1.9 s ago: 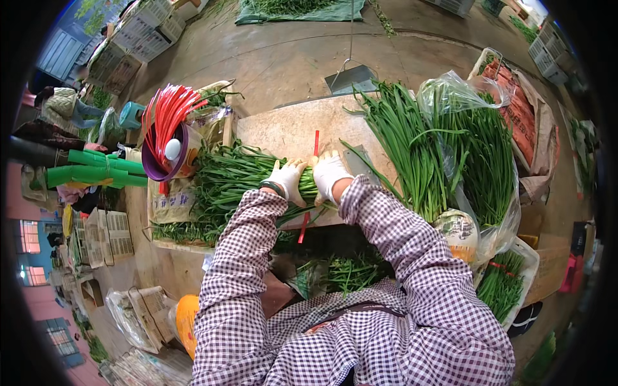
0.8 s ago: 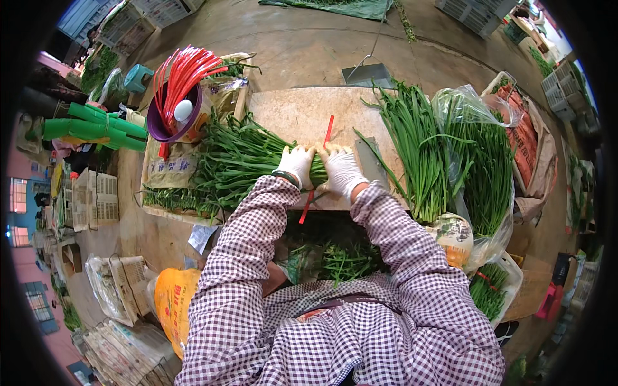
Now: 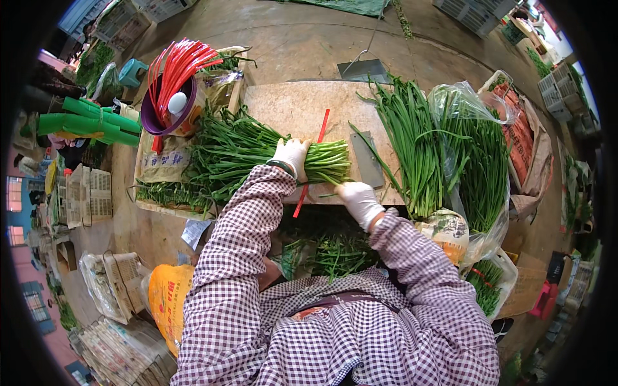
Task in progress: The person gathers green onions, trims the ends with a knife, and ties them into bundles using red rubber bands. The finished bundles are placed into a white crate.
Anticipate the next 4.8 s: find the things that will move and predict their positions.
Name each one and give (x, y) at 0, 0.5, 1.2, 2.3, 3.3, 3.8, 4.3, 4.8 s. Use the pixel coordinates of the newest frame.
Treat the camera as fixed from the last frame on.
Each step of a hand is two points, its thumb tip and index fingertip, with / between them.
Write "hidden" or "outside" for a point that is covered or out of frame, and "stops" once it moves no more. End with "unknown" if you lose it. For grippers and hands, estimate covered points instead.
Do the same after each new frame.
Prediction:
bundle of green onions: (263, 154) (258, 154) (268, 151) (269, 147) (248, 159) stops
red tie band: (313, 162) (313, 162) (313, 162) (298, 150) (294, 172) (291, 168) (290, 160) (297, 164)
left hand: (304, 181)/(307, 144) (306, 180)/(308, 145) (322, 156)/(320, 145) (324, 155)/(320, 144) (305, 156)/(304, 151) (295, 181)/(298, 148) (299, 187)/(298, 145) (306, 185)/(300, 150)
right hand: (342, 194)/(343, 194) (318, 181)/(318, 141) (334, 128)/(335, 117) (325, 118)/(327, 119) (301, 202)/(301, 199) (310, 196)/(304, 192) (296, 169)/(298, 167) (311, 185)/(318, 147)

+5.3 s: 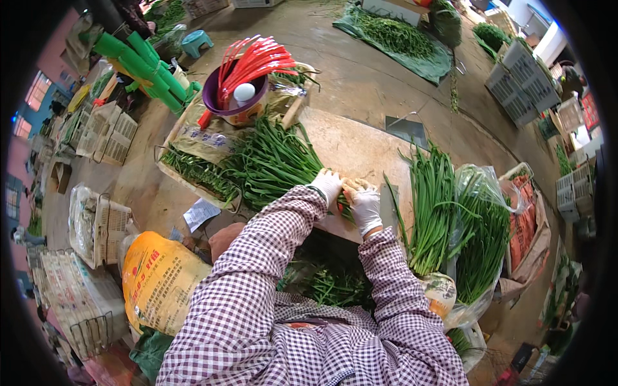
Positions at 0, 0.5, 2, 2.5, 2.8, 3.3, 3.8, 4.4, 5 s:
bundle of green onions: (288, 172) (292, 173) (291, 165) (288, 163) (288, 165) (293, 173) (292, 171) (295, 175) (306, 179)
red tie band: (341, 199) (339, 202) (349, 188) (345, 189) (351, 194) (354, 200) (352, 206) hidden hidden
left hand: (337, 215)/(342, 179) (334, 213)/(345, 177) (351, 170)/(350, 167) (352, 169)/(352, 166) (353, 170)/(354, 163) (359, 181)/(359, 177) (359, 184)/(359, 182) (369, 177)/(371, 175) (361, 199)/(354, 194)
right hand: (346, 192)/(345, 185) (340, 202)/(341, 191) (351, 178)/(354, 175) (352, 172)/(351, 172) (353, 168)/(354, 168) (357, 184)/(356, 180) (356, 193)/(356, 191) (343, 197)/(341, 188) (359, 179)/(361, 179)

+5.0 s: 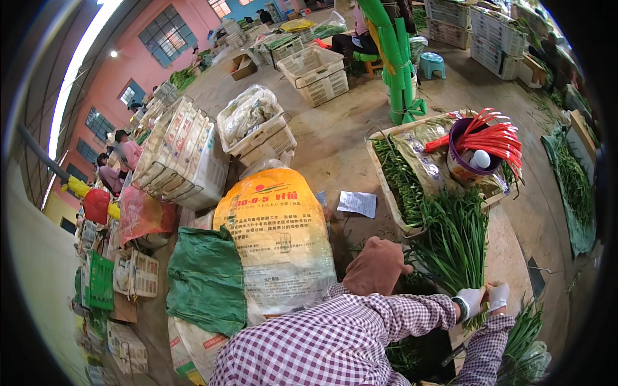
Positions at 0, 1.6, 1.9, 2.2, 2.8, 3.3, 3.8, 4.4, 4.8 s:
bundle of green onions: (460, 253) (449, 244) (457, 244) (455, 241) (459, 248) (455, 260) (443, 255) stops
steel cleaver: (491, 322) (491, 322) (491, 322) (491, 322) (491, 322) (487, 321) (483, 322) (482, 330) (471, 332)
left hand: (482, 302)/(481, 294) (467, 276)/(467, 274) (472, 271)/(479, 267) (442, 287)/(473, 266) (447, 299)/(482, 281) (449, 301)/(479, 286) (443, 304)/(467, 290) (452, 308)/(476, 281) (451, 304)/(466, 282)
right hand: (488, 285)/(489, 286) (474, 281)/(477, 282) (467, 297)/(471, 298) (451, 308)/(476, 292) (461, 307)/(476, 297) (467, 326)/(468, 324) (457, 335)/(465, 333) (450, 341)/(453, 341) (441, 344)/(440, 344)

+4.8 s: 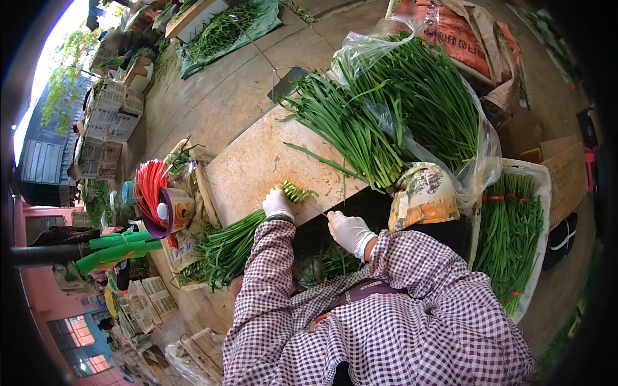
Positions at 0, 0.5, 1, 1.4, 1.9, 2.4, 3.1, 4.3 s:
bundle of green onions: (246, 232) (248, 233) (249, 230) (248, 231) (241, 237) (281, 271) (300, 266) (310, 275)
red tie band: hidden hidden hidden (277, 214) (246, 245) (267, 256) (287, 256) (309, 269)
steel cleaver: (307, 200) (304, 198) (293, 185) (307, 172) (306, 211) (282, 210) (264, 248) (264, 248)
left hand: (301, 204)/(279, 191) (298, 206)/(279, 190) (298, 207)/(280, 188) (293, 225)/(265, 198) (263, 239)/(236, 216) (263, 268)/(253, 237) (288, 256)/(282, 238) (307, 283)/(299, 243)
right hand: (331, 222)/(333, 221) (326, 219)/(325, 216) (312, 209)/(313, 206) (330, 183)/(331, 182) (337, 214)/(331, 206) (297, 204)/(293, 190) (274, 243)/(268, 232) (293, 244)/(293, 238)

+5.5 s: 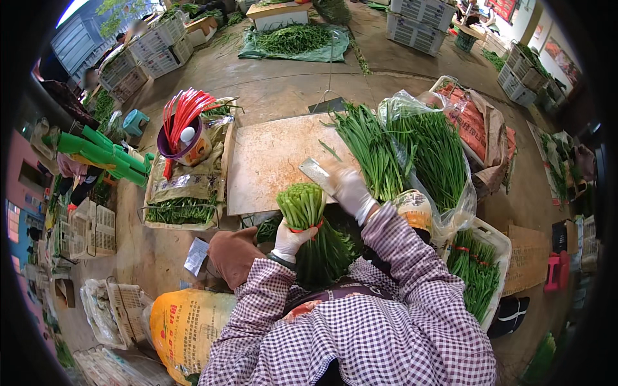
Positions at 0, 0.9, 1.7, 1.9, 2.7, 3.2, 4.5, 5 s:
bundle of green onions: (314, 236) (315, 238) (317, 225) (313, 226) (242, 204) (337, 207) (467, 274) (468, 273)
red tie band: (307, 229) (307, 240) (310, 203) (300, 200) (177, 184) (322, 171) (473, 244) (473, 243)
left hand: (315, 230)/(307, 208) (326, 233)/(307, 207) (322, 229)/(312, 200) (307, 224)/(306, 205) (185, 199)/(196, 181) (304, 199)/(309, 186) (372, 211)/(371, 201) (355, 199)/(353, 192)
right hand: (324, 188)/(318, 171) (324, 208)/(318, 195) (321, 227)/(318, 195) (326, 235)/(323, 194) (375, 260)/(374, 259) (335, 237)/(342, 195) (469, 265)/(476, 260) (470, 265)/(479, 262)

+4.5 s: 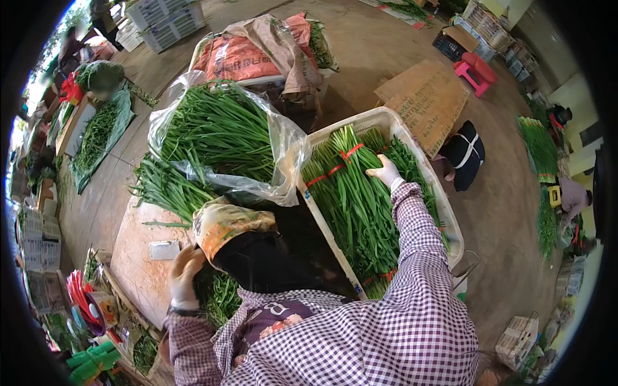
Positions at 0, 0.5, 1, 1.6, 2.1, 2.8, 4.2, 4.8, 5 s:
left hand: (194, 260)/(193, 248) (176, 266)/(177, 256) (169, 266)/(170, 257) (167, 266)/(168, 256) (169, 268)/(171, 257) (162, 272)/(164, 261) (211, 217)/(212, 206) (186, 206)/(182, 216) (197, 200)/(189, 206)
right hand: (366, 172)/(372, 159) (367, 172)/(376, 158) (357, 183)/(364, 164) (349, 200)/(368, 176) (359, 204)/(380, 182) (411, 205)/(414, 209) (266, 197)/(269, 198) (200, 216)/(213, 192) (197, 234)/(203, 209)

